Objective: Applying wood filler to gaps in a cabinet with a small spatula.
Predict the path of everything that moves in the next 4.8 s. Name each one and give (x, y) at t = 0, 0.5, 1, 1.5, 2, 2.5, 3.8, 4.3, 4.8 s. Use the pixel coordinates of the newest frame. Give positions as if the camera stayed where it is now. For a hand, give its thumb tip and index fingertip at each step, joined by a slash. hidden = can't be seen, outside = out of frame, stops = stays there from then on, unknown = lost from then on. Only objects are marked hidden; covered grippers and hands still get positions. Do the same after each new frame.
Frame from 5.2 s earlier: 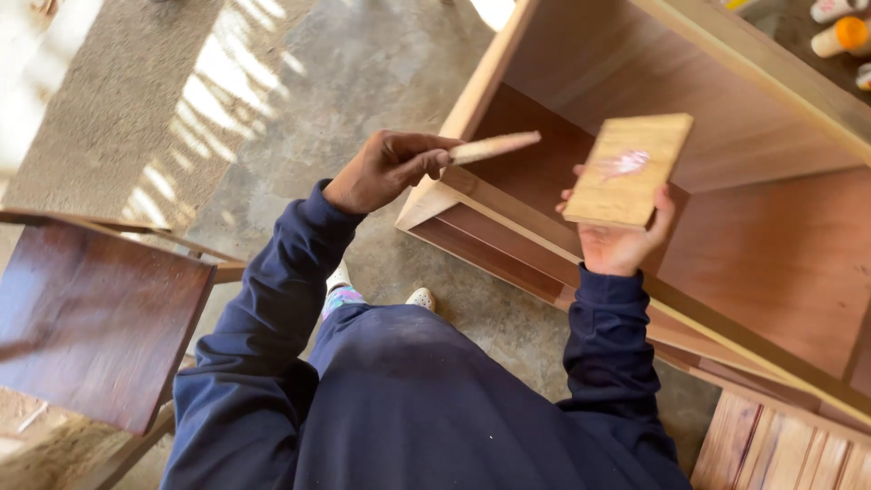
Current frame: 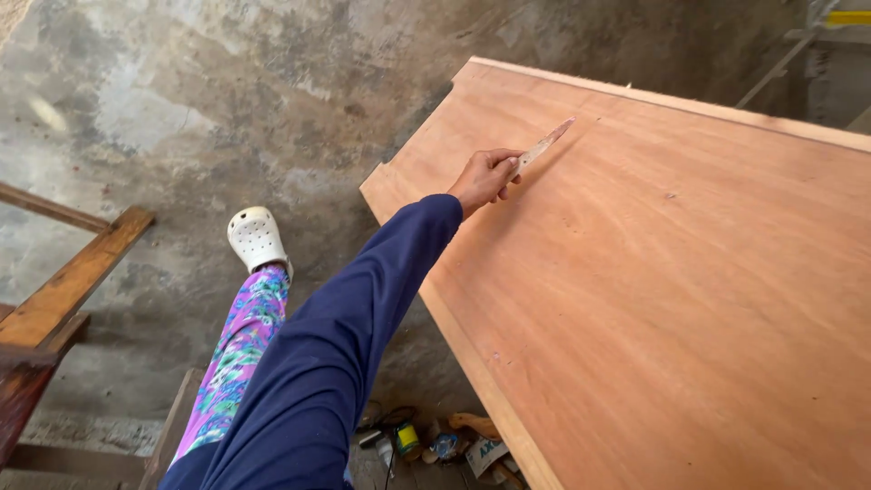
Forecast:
small wooden spatula: (533, 152) (471, 153) (341, 285) (416, 471) outside outside outside outside outside
left hand: (516, 158)/(530, 157) (460, 160)/(470, 163) (332, 302)/(341, 288) outside/(413, 453) outside outside outside outside outside

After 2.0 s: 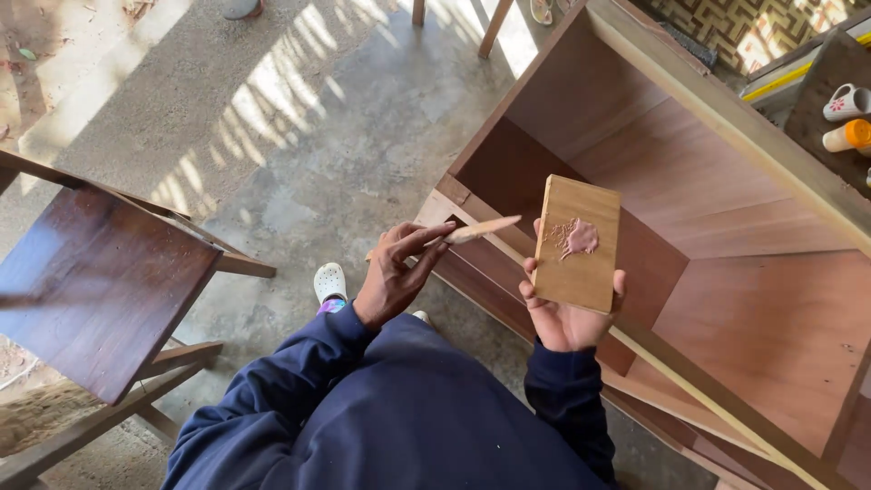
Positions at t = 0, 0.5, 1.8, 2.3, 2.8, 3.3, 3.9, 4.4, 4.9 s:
small wooden spatula: (452, 237) (430, 247) (309, 263) (334, 288) (342, 251) (330, 278) (325, 266) (318, 265) (341, 295)
small wooden board with pink filler: (577, 244) (559, 262) (437, 304) (486, 320) (496, 344) (464, 330) (444, 352) (427, 350) (420, 334)
left hand: (444, 248)/(452, 225) (415, 263)/(429, 238) (312, 271)/(319, 253) (306, 286)/(338, 261) (329, 245)/(333, 249) (322, 281)/(317, 261) (343, 292)/(324, 267) (339, 289)/(317, 265) (333, 292)/(334, 271)
right hand: (627, 272)/(580, 220) (616, 305)/(560, 254) (490, 352)/(435, 291) (543, 390)/(482, 305) (555, 402)/(492, 321) (528, 399)/(469, 313) (503, 408)/(447, 328) (484, 400)/(433, 323) (477, 370)/(419, 309)

